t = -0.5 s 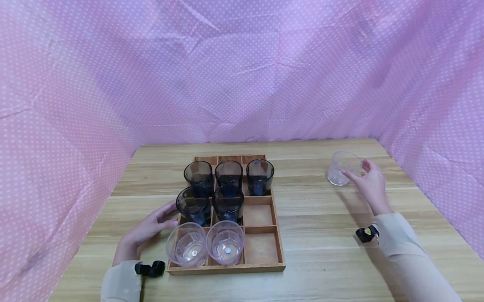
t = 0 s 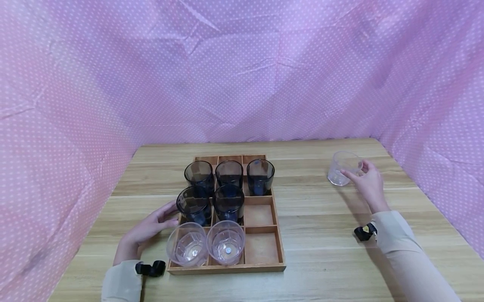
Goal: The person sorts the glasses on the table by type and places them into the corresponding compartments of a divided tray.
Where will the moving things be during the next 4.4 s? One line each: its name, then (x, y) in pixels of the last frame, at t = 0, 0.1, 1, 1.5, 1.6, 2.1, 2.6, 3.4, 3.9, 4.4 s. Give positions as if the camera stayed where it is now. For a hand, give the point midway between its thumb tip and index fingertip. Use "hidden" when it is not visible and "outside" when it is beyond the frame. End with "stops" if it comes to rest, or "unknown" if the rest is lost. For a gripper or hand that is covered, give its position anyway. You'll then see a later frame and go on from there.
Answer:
clear faceted glass: (344, 169) (344, 169) (343, 171) (342, 174) (341, 175) (333, 179) (323, 187) (300, 205) (288, 212) (277, 223)
right hand: (352, 166) (351, 167) (352, 166) (353, 169) (351, 169) (343, 175) (331, 185) (307, 203) (294, 211) (283, 221)

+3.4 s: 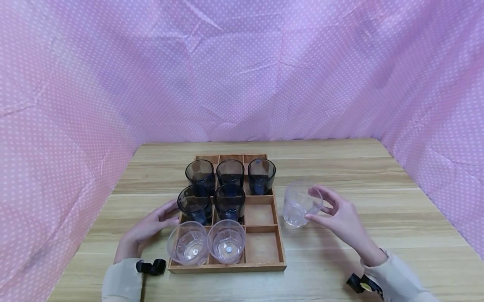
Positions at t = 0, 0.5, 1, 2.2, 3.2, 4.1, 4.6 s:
clear faceted glass: (301, 205) (289, 212) (278, 222) (267, 234) (266, 239) stops
right hand: (308, 203) (295, 211) (284, 220) (272, 233) (272, 240) stops

